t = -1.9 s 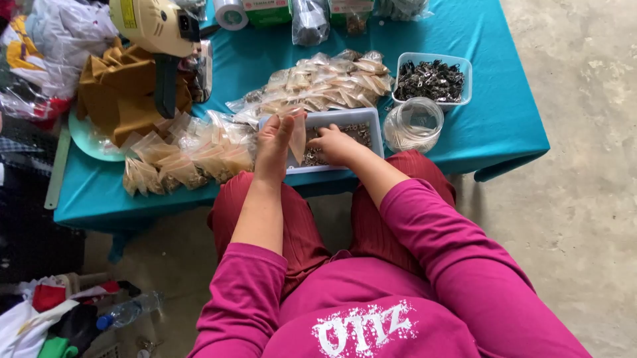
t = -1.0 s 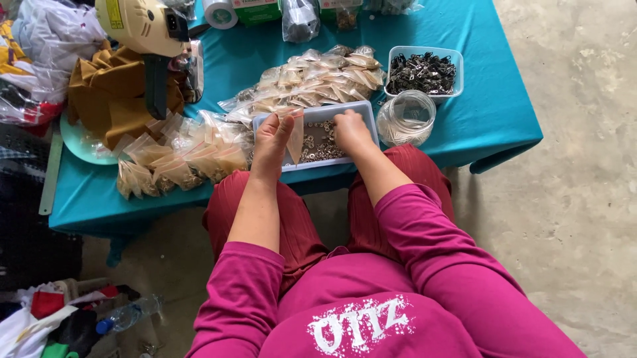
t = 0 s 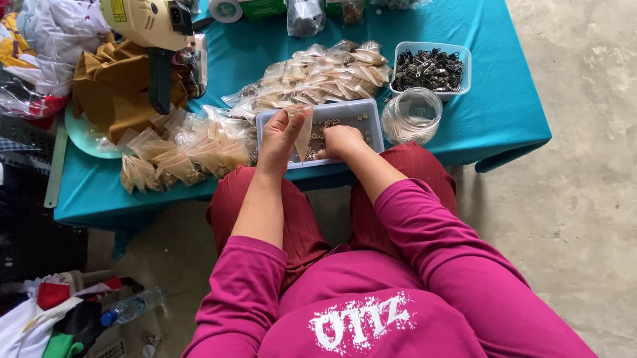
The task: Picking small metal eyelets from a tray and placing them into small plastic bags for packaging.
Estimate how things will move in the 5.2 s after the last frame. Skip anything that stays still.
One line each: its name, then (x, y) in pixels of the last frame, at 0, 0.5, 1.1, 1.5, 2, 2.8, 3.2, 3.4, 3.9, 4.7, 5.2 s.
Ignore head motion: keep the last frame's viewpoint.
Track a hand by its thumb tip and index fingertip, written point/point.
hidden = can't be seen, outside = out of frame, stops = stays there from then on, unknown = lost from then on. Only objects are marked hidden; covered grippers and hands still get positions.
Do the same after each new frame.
small clear plastic bag: (302, 131) (297, 137) (303, 132) (307, 131) (314, 126) (319, 129) (313, 123) (310, 122) (315, 128) (317, 120) (319, 119)
handful of metal eyelets: hidden hidden (326, 129) (333, 128) (335, 129) (337, 131) (340, 119) (347, 110) (342, 126) hidden hidden
left hand: (301, 113)/(303, 107) (308, 117)/(300, 116) (316, 118)/(310, 118) (325, 119)/(316, 117) (331, 129)/(322, 117) (327, 135)/(316, 116) (328, 128)/(315, 113) (328, 127)/(315, 112) (332, 134)/(318, 117) (331, 127)/(315, 107) (331, 130)/(318, 107)
right hand: (317, 154)/(326, 141) (323, 155)/(317, 155) (327, 126)/(323, 115) (323, 117)/(326, 112) (320, 116)/(327, 113) (329, 123)/(329, 114) (337, 111)/(335, 99) (345, 101)/(342, 98) (339, 120)/(335, 109) (344, 111)/(339, 100) (331, 108)/(323, 96)

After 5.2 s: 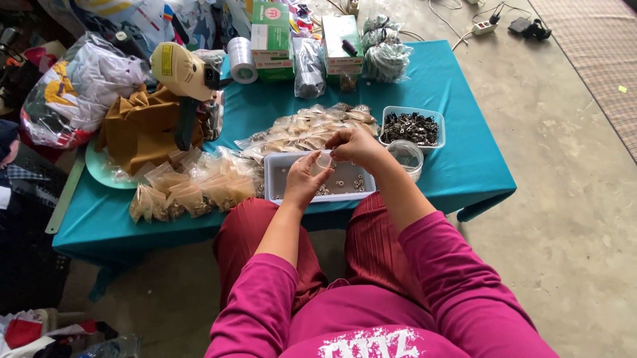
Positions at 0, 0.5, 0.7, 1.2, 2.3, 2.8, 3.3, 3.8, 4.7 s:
small clear plastic bag: (321, 163) (322, 165) (321, 165) (322, 165) (322, 168) (323, 168) (322, 168) (322, 169) (298, 156)
left hand: (332, 173)/(321, 153) (333, 171)/(323, 155) (332, 172)/(322, 156) (332, 173)/(323, 156) (331, 174)/(325, 158) (331, 175)/(324, 159) (331, 175)/(324, 159) (331, 173)/(325, 162) (310, 156)/(296, 144)
right hand: (333, 154)/(326, 143) (332, 158)/(324, 150) (333, 157)/(325, 149) (332, 159)/(326, 150) (332, 162)/(324, 155) (332, 160)/(323, 156) (335, 161)/(321, 156) (320, 137)/(308, 139) (299, 191)/(302, 198)

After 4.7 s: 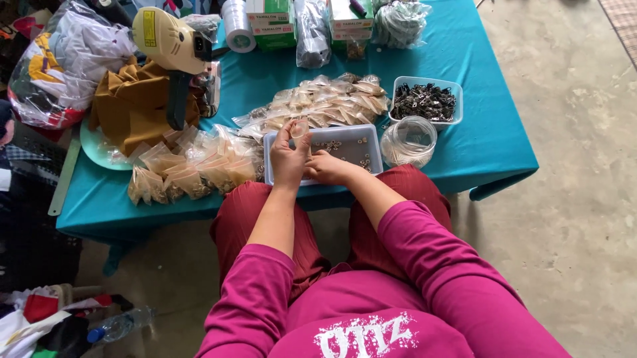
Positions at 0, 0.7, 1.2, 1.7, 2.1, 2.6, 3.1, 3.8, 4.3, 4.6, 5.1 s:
small clear plastic bag: (299, 134) (305, 134) (307, 136) (316, 144) (320, 146) stops
handful of metal eyelets: hidden hidden hidden (342, 147) (336, 145) (331, 140) (331, 139) (330, 139) hidden hidden hidden
left hand: (311, 134)/(296, 121) (317, 136)/(303, 124) (319, 141)/(305, 126) (325, 150)/(315, 134) (329, 153)/(319, 137) stops
right hand: (301, 170)/(304, 177) (328, 175)/(338, 166) (331, 170)/(325, 165) (342, 137)/(335, 133) (341, 146)/(336, 136) (333, 141)/(326, 130) stops

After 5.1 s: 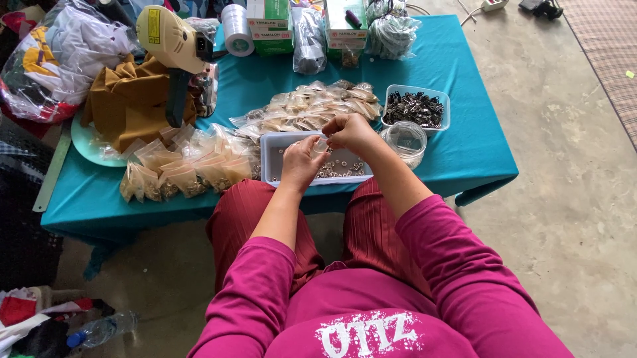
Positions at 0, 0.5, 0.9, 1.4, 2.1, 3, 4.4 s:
left hand: (328, 155)/(320, 139) (328, 154)/(320, 139) (327, 155)/(320, 139) (328, 156)/(320, 139) (328, 156)/(321, 140) (327, 155)/(321, 140) (339, 163)/(340, 146)

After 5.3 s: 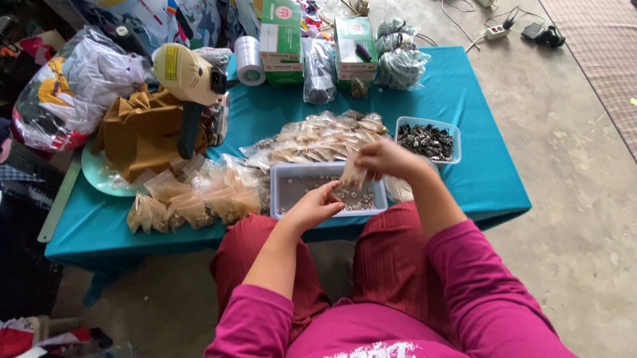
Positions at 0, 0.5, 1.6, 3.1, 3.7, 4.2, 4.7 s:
small clear plastic bag: (353, 172) (341, 109) hidden hidden hidden hidden hidden
small clear plastic bag: hidden hidden hidden (345, 197) (341, 221) (338, 241) (333, 244)
left hand: (344, 208)/(342, 183) (348, 210)/(345, 193) (343, 215)/(344, 199) (339, 211)/(335, 215) (341, 225)/(338, 227) (345, 217)/(352, 219) (343, 216)/(348, 221)
right hand: (357, 163)/(356, 167) (348, 111)/(343, 103) (396, 188)/(404, 173) (358, 212)/(378, 186) (345, 221)/(341, 215) (348, 227)/(349, 220) (344, 227)/(347, 219)

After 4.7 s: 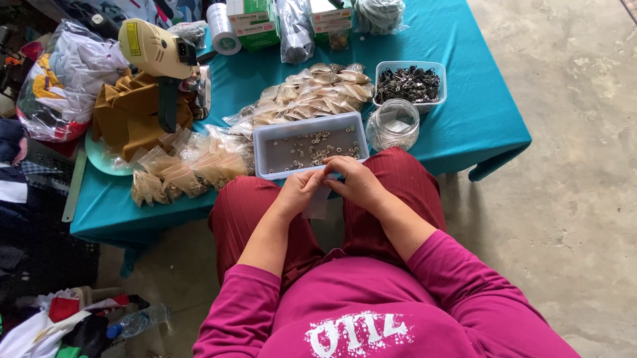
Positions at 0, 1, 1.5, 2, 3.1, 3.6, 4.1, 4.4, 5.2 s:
small clear plastic bag: (317, 199) (316, 183) (320, 187) (318, 210) (313, 200) (273, 119) (257, 111) stops
left hand: (325, 172)/(332, 176) (320, 171)/(319, 171) (323, 164)/(338, 173) (330, 182)/(343, 182) (323, 189)/(321, 185) (273, 110)/(266, 97) (259, 105)/(243, 95) (262, 105)/(246, 94) (254, 103)/(241, 94)
right hand: (326, 182)/(327, 173) (327, 172)/(323, 163) (333, 174)/(329, 169) (327, 194)/(325, 209) (322, 184)/(309, 184) (316, 141)/(313, 136) (296, 158)/(286, 153) (296, 159)/(292, 156) (287, 167)/(311, 174)

